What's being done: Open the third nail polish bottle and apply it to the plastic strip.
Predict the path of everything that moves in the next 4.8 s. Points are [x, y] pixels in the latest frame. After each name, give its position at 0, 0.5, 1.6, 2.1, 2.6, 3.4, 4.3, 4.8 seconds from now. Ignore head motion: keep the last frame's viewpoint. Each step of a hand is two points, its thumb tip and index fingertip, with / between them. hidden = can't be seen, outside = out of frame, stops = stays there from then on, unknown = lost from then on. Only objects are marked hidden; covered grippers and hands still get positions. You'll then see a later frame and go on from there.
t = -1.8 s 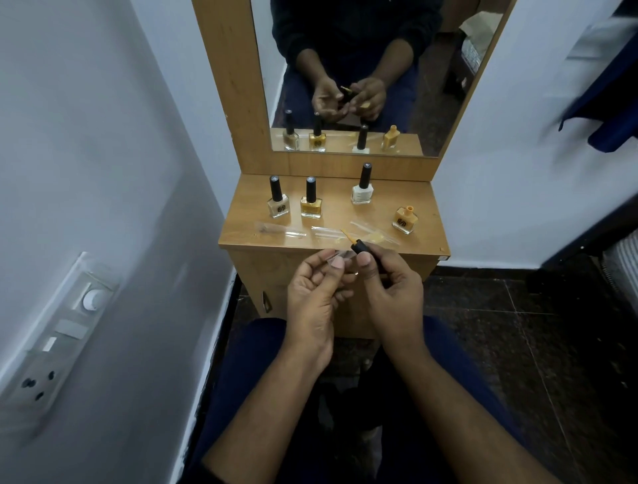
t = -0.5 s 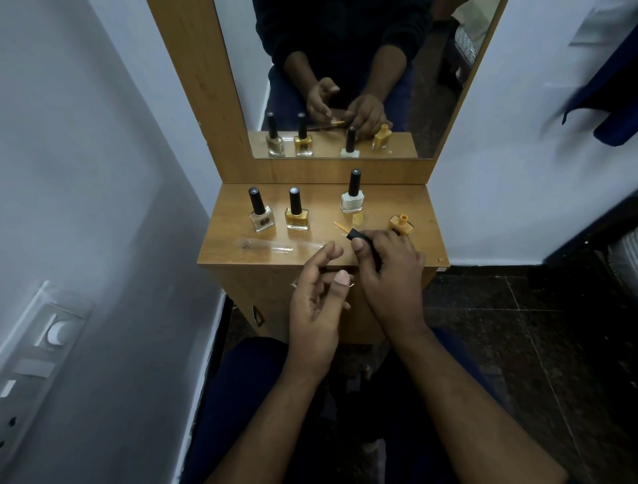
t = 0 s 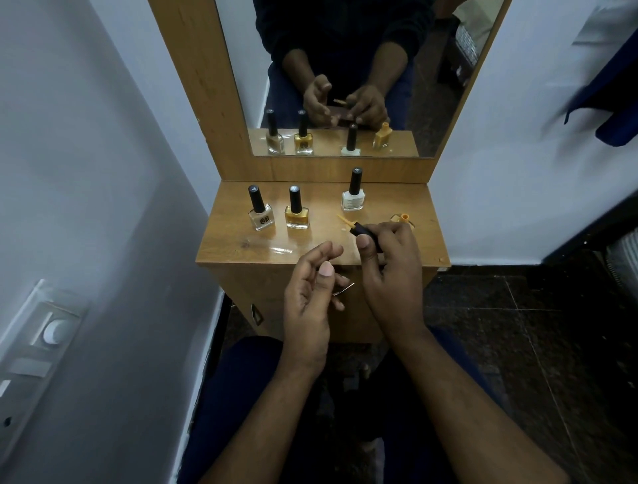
black brush cap of orange polish: [363, 233] [359, 231] [360, 229] [353, 247] [357, 261] [434, 250] [426, 215] [427, 219]
left hand: [326, 264]/[331, 243] [317, 260]/[335, 258] [272, 260]/[300, 256] [271, 272]/[291, 257] [268, 285]/[285, 272] [385, 283]/[375, 264] [383, 281]/[372, 260] [345, 291]/[344, 280]
right hand: [362, 236]/[361, 231] [361, 235]/[347, 240] [361, 236]/[347, 232] [355, 254]/[341, 254] [358, 269]/[345, 270] [429, 251]/[430, 239] [400, 235]/[420, 211] [402, 235]/[420, 212]

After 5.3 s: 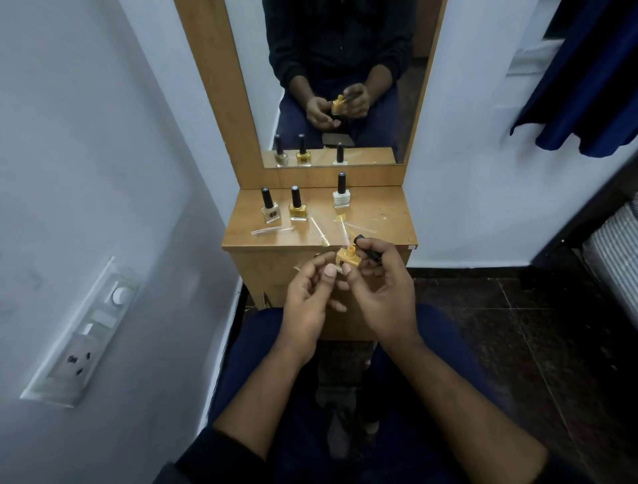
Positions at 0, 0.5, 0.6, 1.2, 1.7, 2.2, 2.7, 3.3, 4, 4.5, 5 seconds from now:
orange nail polish bottle: [348, 257] [337, 274] [339, 279] [347, 285] [350, 288] [332, 295] [339, 293] [344, 299] [336, 293] [344, 295] [332, 289]
black brush cap of orange polish: [367, 247] [393, 270] [394, 270] [389, 273] [377, 279] [356, 293] [354, 293] [359, 304] [357, 295] [355, 292] [354, 288]
left hand: [332, 267]/[335, 255] [328, 276]/[335, 270] [330, 278]/[338, 274] [339, 283]/[346, 278] [342, 285]/[350, 280] [328, 278]/[340, 296] [333, 281]/[344, 283] [340, 288]/[347, 286] [330, 280]/[342, 283] [341, 286]/[348, 284] [328, 278]/[338, 279]
right hand: [347, 268]/[359, 242] [386, 271]/[389, 261] [390, 269]/[389, 263] [384, 268]/[382, 269] [371, 279]/[369, 274] [353, 299]/[349, 284] [356, 291]/[353, 289] [362, 288]/[359, 316] [350, 302]/[354, 292] [356, 288]/[369, 316] [353, 293]/[359, 284]

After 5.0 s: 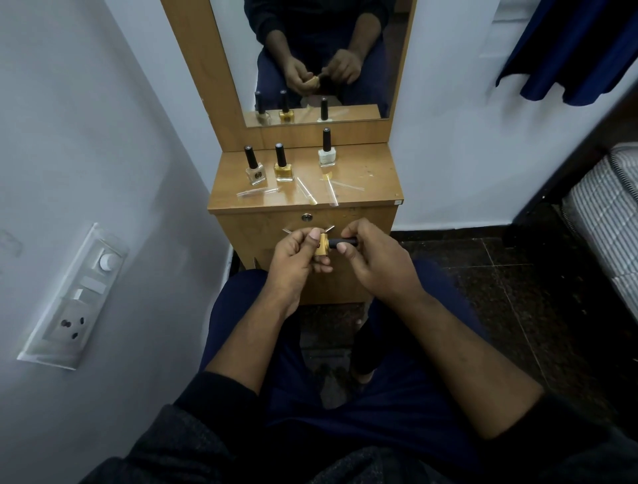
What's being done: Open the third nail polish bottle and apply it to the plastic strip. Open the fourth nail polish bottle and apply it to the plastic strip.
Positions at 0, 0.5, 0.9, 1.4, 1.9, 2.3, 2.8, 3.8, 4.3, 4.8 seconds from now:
orange nail polish bottle: [321, 245] [326, 247] [326, 246] [329, 246] [329, 243] [343, 246] [342, 243] [363, 165] stops
black brush cap of orange polish: [342, 242] [339, 248] [339, 246] [346, 249] [352, 245] [353, 250] [356, 248] [375, 155] [366, 148] [366, 148]
left hand: [316, 233]/[326, 235] [324, 237]/[333, 235] [323, 236]/[329, 236] [332, 245]/[333, 234] [337, 243]/[336, 236] [350, 258]/[348, 237] [348, 257]/[351, 235] [336, 214]/[328, 197] [334, 213]/[327, 199] [324, 215]/[315, 199]
right hand: [341, 246]/[347, 238] [348, 237]/[361, 256] [346, 238]/[351, 250] [351, 237]/[360, 267] [345, 244]/[348, 246] [356, 247]/[361, 264] [357, 237]/[357, 264] [365, 156]/[366, 154] [354, 147]/[358, 134] [329, 148]/[332, 133]

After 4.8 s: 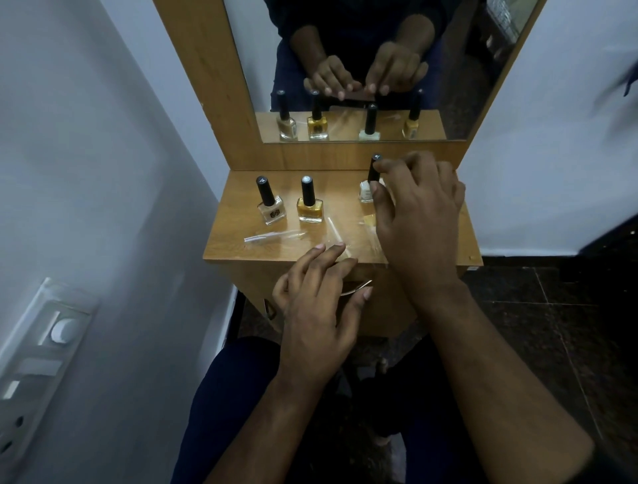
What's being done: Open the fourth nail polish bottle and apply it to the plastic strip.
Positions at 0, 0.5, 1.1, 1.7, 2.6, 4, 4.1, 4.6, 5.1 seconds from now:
white nail polish bottle: [367, 192] [367, 192] [367, 192] [351, 236] [357, 360] [326, 371] [324, 373] [358, 388] [341, 374]
black brush cap of white polish: [374, 168] [374, 168] [371, 179] [383, 233] [380, 370] [340, 395] [340, 392] [377, 402] [365, 376]
left hand: [365, 288]/[354, 261] [374, 287]/[364, 262] [361, 283]/[351, 258] [346, 283]/[329, 250] [380, 406]/[368, 380] [326, 345]/[333, 387] [327, 353]/[331, 401] [359, 383]/[351, 393] [337, 343]/[344, 386]
right hand: [379, 187]/[386, 165] [401, 187]/[406, 172] [369, 188]/[368, 159] [374, 235]/[377, 222] [385, 386]/[382, 391] [350, 413]/[360, 407] [348, 417]/[354, 392] [379, 378]/[350, 419] [366, 392]/[360, 364]

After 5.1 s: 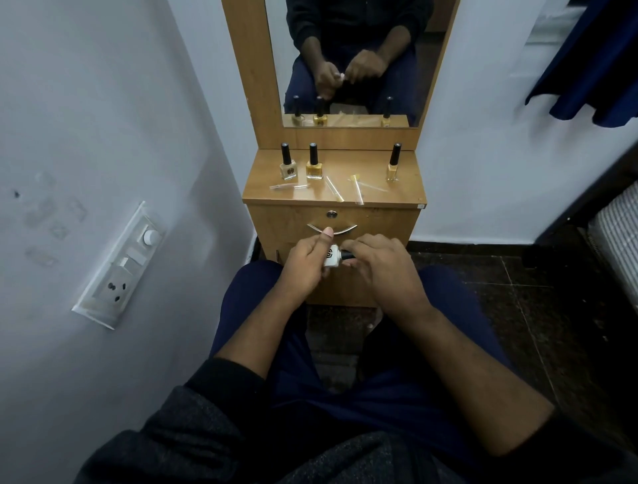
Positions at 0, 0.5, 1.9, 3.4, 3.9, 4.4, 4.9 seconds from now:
white nail polish bottle: [332, 256] [338, 260] [340, 223] [373, 160] [376, 165] stops
black brush cap of white polish: [347, 255] [352, 263] [385, 220] [401, 179] [398, 183] [389, 182] [397, 187]
clear plastic strip with yellow tip: [358, 190] [358, 190] [358, 190] [358, 190] [358, 190] [358, 179] [350, 177]
left hand: [330, 228]/[334, 259] [339, 234]/[334, 263] [334, 218]/[343, 218] [373, 152]/[370, 151] [363, 164]/[352, 149] [368, 201]/[367, 194] [369, 199]/[361, 192]
right hand: [347, 261]/[343, 245] [352, 247]/[351, 277] [392, 222]/[387, 217] [399, 179]/[405, 175] [396, 181]/[402, 177] [390, 180]/[394, 178] [397, 188]/[401, 189]

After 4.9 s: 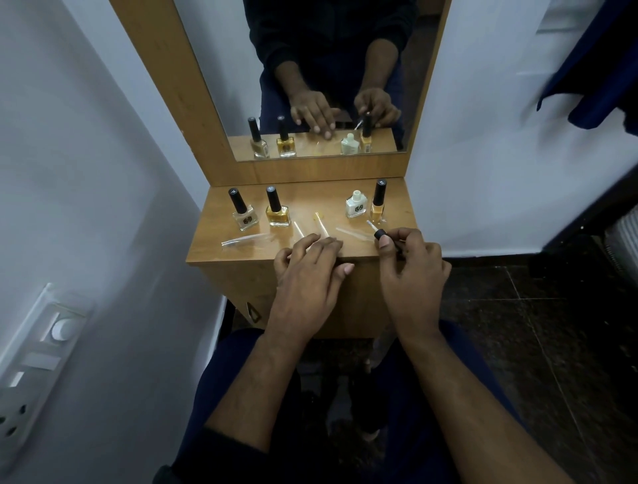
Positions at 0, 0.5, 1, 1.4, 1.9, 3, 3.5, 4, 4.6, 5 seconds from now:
black brush cap of white polish: [384, 237] [380, 238] [395, 238] [420, 239] [414, 239] [419, 240] [412, 241] [405, 238] stops
clear plastic strip: [352, 234] [352, 234] [366, 239] [377, 243] [377, 245] hidden hidden [370, 239] [374, 245] [375, 245]
left hand: [347, 261]/[339, 243] [352, 259]/[346, 243] [377, 271]/[367, 248] [376, 271]/[367, 250] [352, 278]/[364, 252] [368, 259]/[366, 248] [370, 265]/[361, 250] [365, 267]/[365, 248] [363, 272]/[367, 252] [364, 272]/[367, 254]
right hand: [384, 240]/[389, 238] [385, 240]/[386, 237] [395, 240]/[398, 236] [418, 239]/[418, 227] [407, 240]/[409, 229] [415, 235]/[413, 230] [406, 237]/[403, 233] [399, 236]/[399, 228] [396, 235]/[394, 231] [398, 235]/[399, 227]

